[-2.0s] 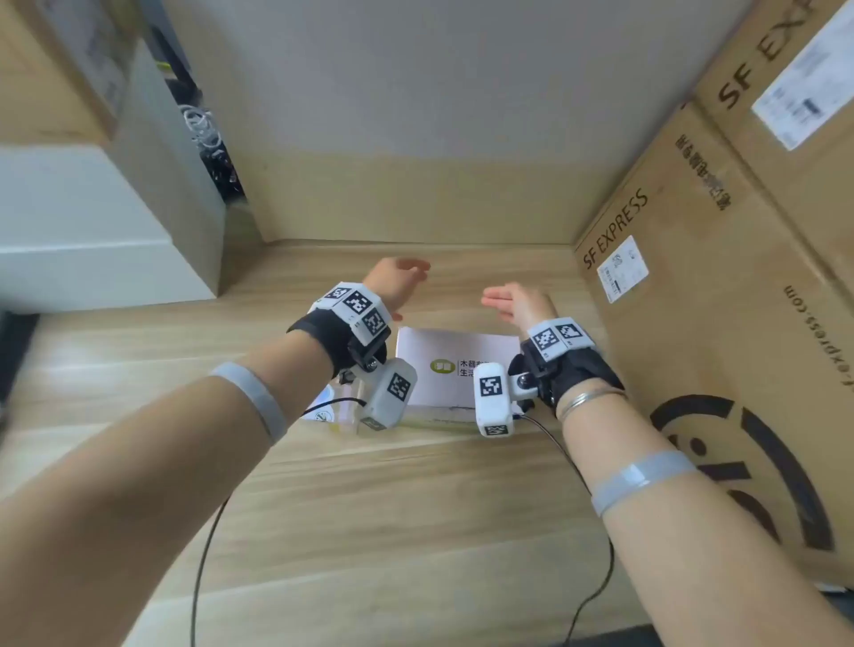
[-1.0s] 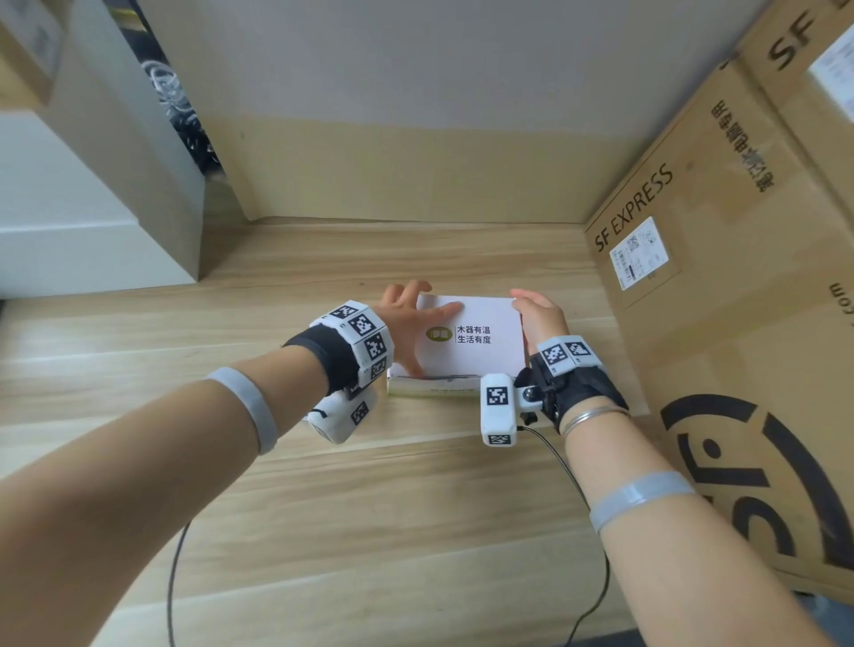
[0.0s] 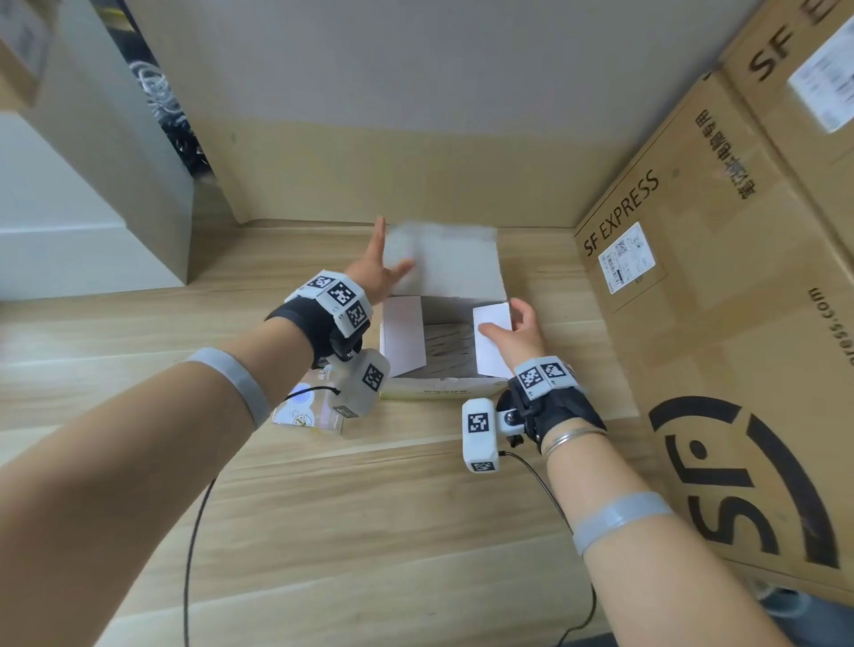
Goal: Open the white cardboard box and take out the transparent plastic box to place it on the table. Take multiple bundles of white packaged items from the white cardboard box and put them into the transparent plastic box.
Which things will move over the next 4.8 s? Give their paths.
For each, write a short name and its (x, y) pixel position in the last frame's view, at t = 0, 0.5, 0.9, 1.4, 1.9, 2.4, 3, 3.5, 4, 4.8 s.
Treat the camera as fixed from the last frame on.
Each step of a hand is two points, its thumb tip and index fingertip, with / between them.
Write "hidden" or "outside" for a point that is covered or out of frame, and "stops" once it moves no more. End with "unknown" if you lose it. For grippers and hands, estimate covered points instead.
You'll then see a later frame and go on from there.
white cardboard box: (446, 340) (448, 339) (449, 341) (437, 340) (444, 335) (444, 335) (444, 335) (444, 335) (448, 331) (469, 321)
transparent plastic box: (310, 403) (310, 403) (310, 403) (310, 403) (310, 403) (269, 359) (296, 333) stops
left hand: (415, 260)/(380, 214) (430, 316)/(433, 266) (375, 310)/(396, 278) (374, 332)/(383, 280) (296, 321)/(296, 297) (259, 259)/(269, 272) (276, 274)/(271, 281) (400, 320)/(387, 278) (386, 323)/(383, 321) (387, 321)/(403, 288)
right hand: (480, 328)/(510, 301) (491, 324)/(514, 288) (530, 325)/(549, 282) (490, 321)/(490, 290) (350, 323)/(348, 315) (332, 294)/(328, 295) (356, 296)/(343, 316) (435, 301)/(418, 314) (434, 321)/(419, 319) (428, 379)/(431, 371)

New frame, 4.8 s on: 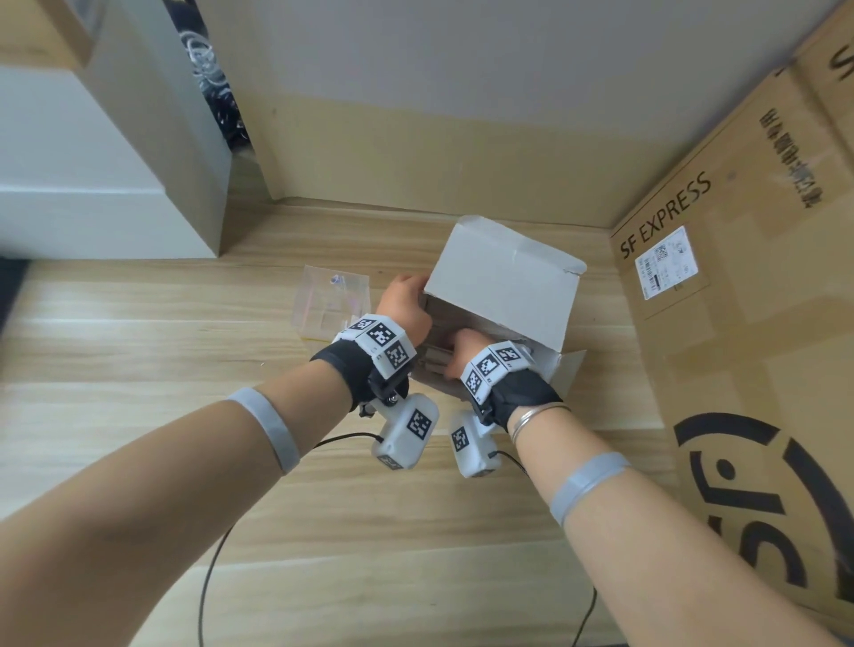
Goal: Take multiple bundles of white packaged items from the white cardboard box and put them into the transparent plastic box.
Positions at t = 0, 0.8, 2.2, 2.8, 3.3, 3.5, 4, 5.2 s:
white cardboard box: (500, 313) (489, 310) (439, 319) (439, 319) (439, 319) (439, 319) (439, 319) (487, 312)
bundle of white wrapped sticks: hidden (428, 362) (379, 233) (323, 266) (327, 304) stops
left hand: (414, 308)/(432, 277) (413, 311)/(427, 285) (330, 256)/(345, 236) (327, 270)/(337, 273) (327, 267)/(345, 258) (355, 252)/(376, 243) (419, 313)/(412, 267) (409, 321)/(425, 283)
right hand: (449, 370)/(453, 363) (440, 373)/(450, 360) (406, 202)/(410, 214) (338, 258)/(346, 258) (354, 287)/(363, 264) (412, 263)/(408, 271) (458, 289)/(447, 299) (454, 344)/(459, 330)

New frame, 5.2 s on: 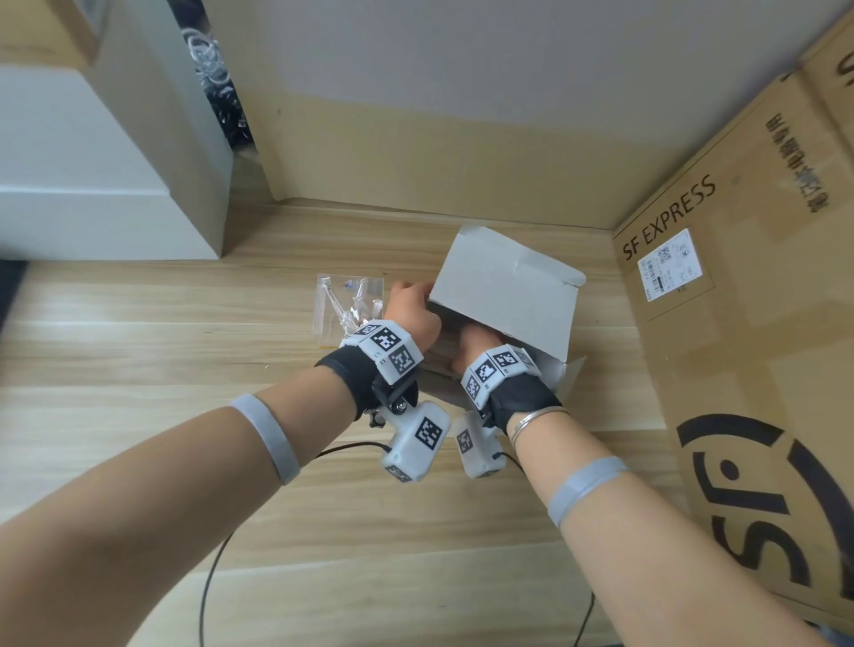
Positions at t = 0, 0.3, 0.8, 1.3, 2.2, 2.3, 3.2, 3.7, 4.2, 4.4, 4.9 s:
white cardboard box: (503, 317) (502, 318) (498, 318) (468, 322) (468, 322) (468, 322) (468, 322) (468, 322) (487, 324) (499, 319) (501, 319)
bundle of white wrapped sticks: hidden hidden (459, 317) (471, 270) (381, 255) (378, 272) (364, 315) hidden hidden hidden hidden
left hand: (417, 323)/(432, 285) (418, 322)/(433, 288) (420, 320)/(432, 277) (400, 295)/(425, 262) (331, 279)/(342, 268) (332, 282)/(342, 269) (336, 276)/(350, 275) (430, 287)/(430, 258) (426, 321)/(409, 274) (425, 322)/(430, 288) (416, 323)/(432, 281)
right hand: (460, 346)/(465, 332) (458, 350)/(462, 339) (455, 340)/(459, 328) (446, 276)/(454, 290) (355, 239)/(356, 257) (346, 265)/(353, 267) (371, 284)/(378, 254) (452, 285)/(445, 312) (461, 320)/(450, 323) (456, 332)/(450, 327) (451, 360)/(451, 350)

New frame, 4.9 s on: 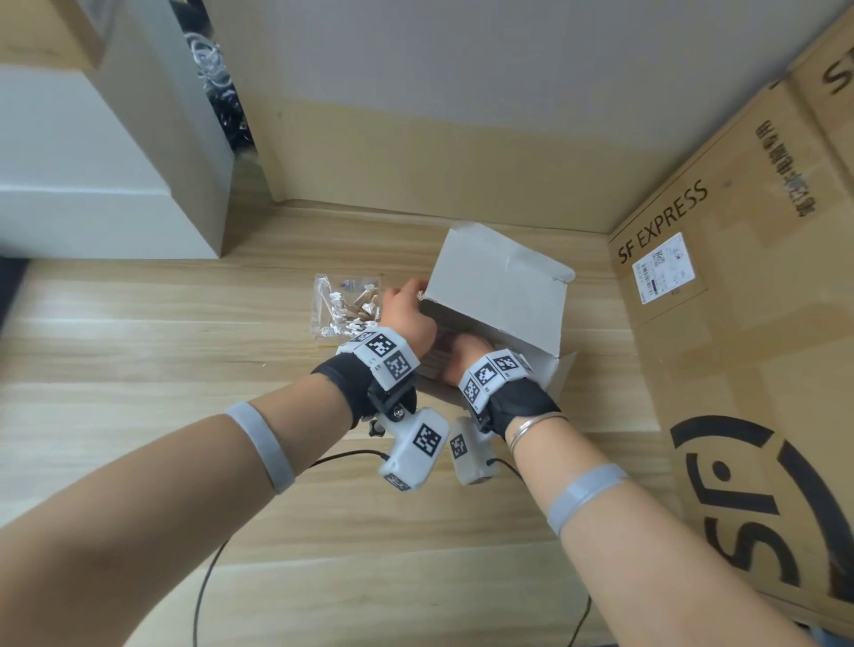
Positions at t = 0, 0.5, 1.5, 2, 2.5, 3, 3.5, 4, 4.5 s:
white cardboard box: (494, 317) (508, 336) (408, 307) stops
bundle of white wrapped sticks: hidden (436, 366) (413, 234) (359, 247) (364, 275) (360, 289) (350, 294) hidden hidden
left hand: (411, 322)/(428, 281) (412, 336)/(421, 292) (377, 307)/(355, 253) (339, 300)/(339, 265) (343, 307)/(341, 266) (345, 310)/(341, 267) (347, 313)/(342, 266) (340, 260)/(349, 244) (354, 259)/(356, 248)
right hand: (446, 359)/(446, 350) (436, 373)/(439, 370) (385, 212)/(395, 220) (335, 229)/(340, 236) (338, 289)/(349, 279) (341, 295)/(346, 284) (347, 300)/(350, 291) (370, 284)/(365, 283) (387, 283)/(400, 292)

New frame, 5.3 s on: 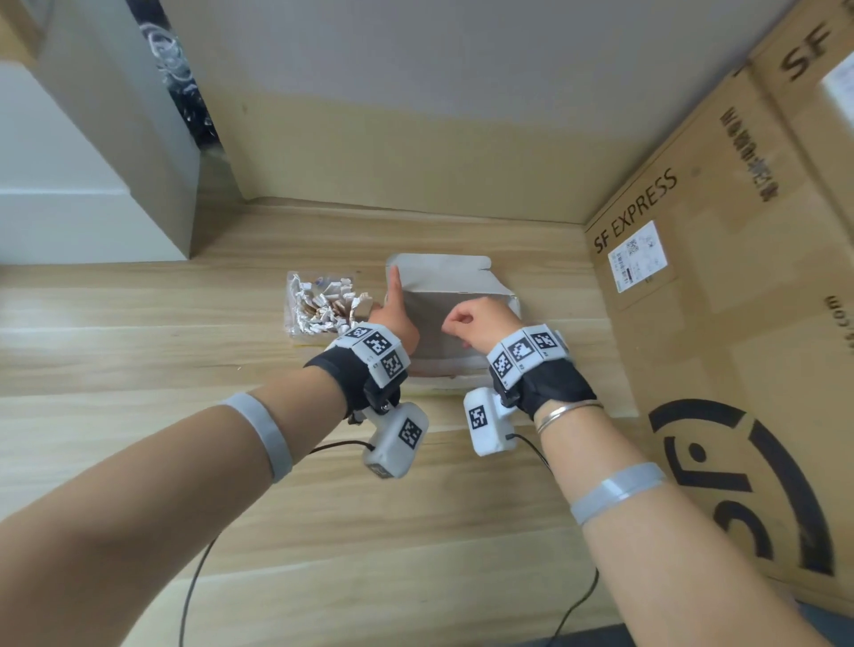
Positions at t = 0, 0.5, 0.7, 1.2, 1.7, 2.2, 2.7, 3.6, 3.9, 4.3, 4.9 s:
white cardboard box: (451, 324) (481, 310) (490, 313) (486, 312) (474, 311) (418, 320) stops
bundle of white wrapped sticks: hidden hidden hidden hidden (432, 340) (442, 287) (387, 228) (340, 274) (336, 289) (341, 295) hidden
left hand: (398, 329)/(384, 267) (396, 324)/(410, 261) (401, 328)/(419, 275) (399, 329)/(418, 273) (395, 330)/(405, 256) (387, 326)/(401, 275) (365, 321)/(343, 262) (321, 290)/(332, 275) (316, 284)/(332, 270) (316, 261)/(332, 266) (328, 272)/(337, 265)
right hand: (446, 322)/(442, 329) (446, 337)/(442, 325) (443, 351)/(439, 336) (439, 365)/(441, 359) (441, 350)/(440, 349) (419, 294)/(431, 300) (353, 211)/(366, 222) (306, 280)/(312, 278) (318, 299)/(319, 292) (324, 315)/(329, 305) (345, 307)/(351, 296)

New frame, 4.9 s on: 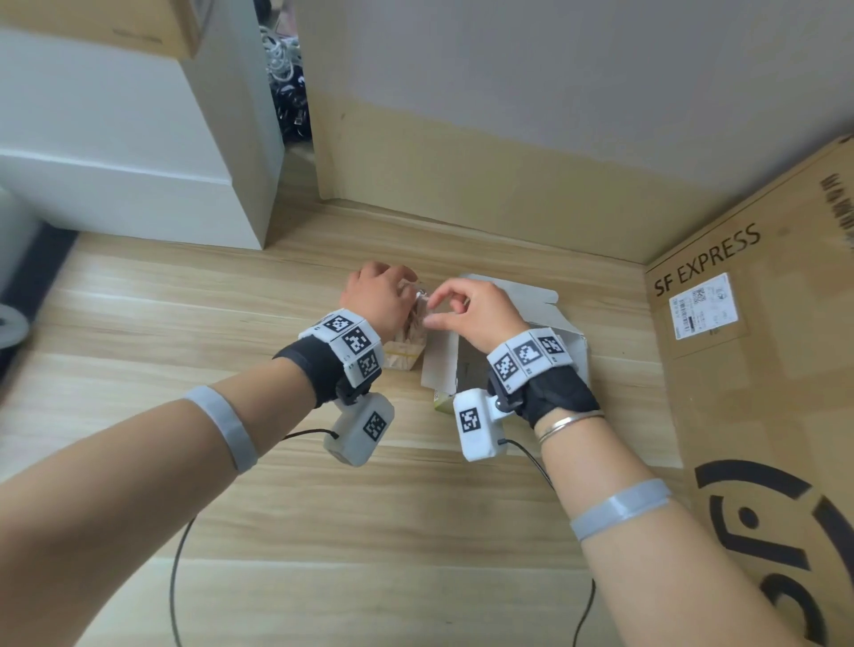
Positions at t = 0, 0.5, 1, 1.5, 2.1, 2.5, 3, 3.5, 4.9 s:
white cardboard box: (500, 347) (500, 347) (546, 365) (571, 367) (558, 367) (561, 372) (564, 371) (560, 368) (557, 371)
left hand: (404, 283)/(411, 276) (472, 332)/(485, 292) (457, 340)/(463, 304) (471, 343)/(487, 306) (464, 348)/(487, 312) (475, 349)/(492, 324) (470, 346)/(490, 321) (463, 350)/(486, 320) (459, 342)/(477, 308)
right hand: (420, 320)/(427, 310) (491, 337)/(491, 338) (494, 360)/(487, 354) (496, 366)/(489, 355) (498, 373)/(492, 364) (511, 381)/(508, 373) (503, 372)/(492, 375) (483, 362)/(485, 352) (475, 390)/(473, 386)

